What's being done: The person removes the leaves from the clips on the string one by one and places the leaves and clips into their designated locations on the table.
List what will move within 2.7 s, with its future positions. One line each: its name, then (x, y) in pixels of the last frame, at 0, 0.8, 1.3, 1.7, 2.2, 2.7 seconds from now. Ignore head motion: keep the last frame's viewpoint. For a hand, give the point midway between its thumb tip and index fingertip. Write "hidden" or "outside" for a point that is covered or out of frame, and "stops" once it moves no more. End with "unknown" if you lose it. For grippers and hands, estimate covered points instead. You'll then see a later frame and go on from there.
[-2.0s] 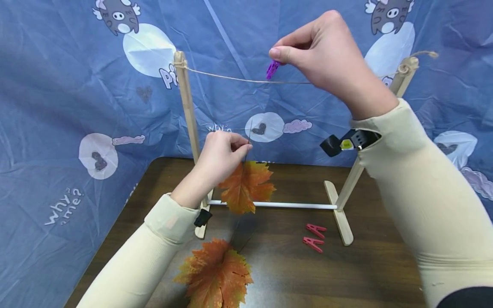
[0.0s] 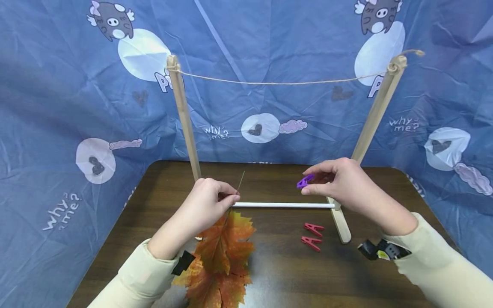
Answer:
orange maple leaf: (226, 241) (222, 257) (225, 271) (226, 278) (229, 283) (230, 285)
purple clothespin: (307, 181) (303, 211) (302, 230) (304, 244) (305, 255) (306, 254)
left hand: (237, 197) (241, 213) (246, 228) (247, 238) (246, 248) (251, 255)
right hand: (297, 184) (298, 211) (299, 229) (305, 241) (306, 253) (307, 254)

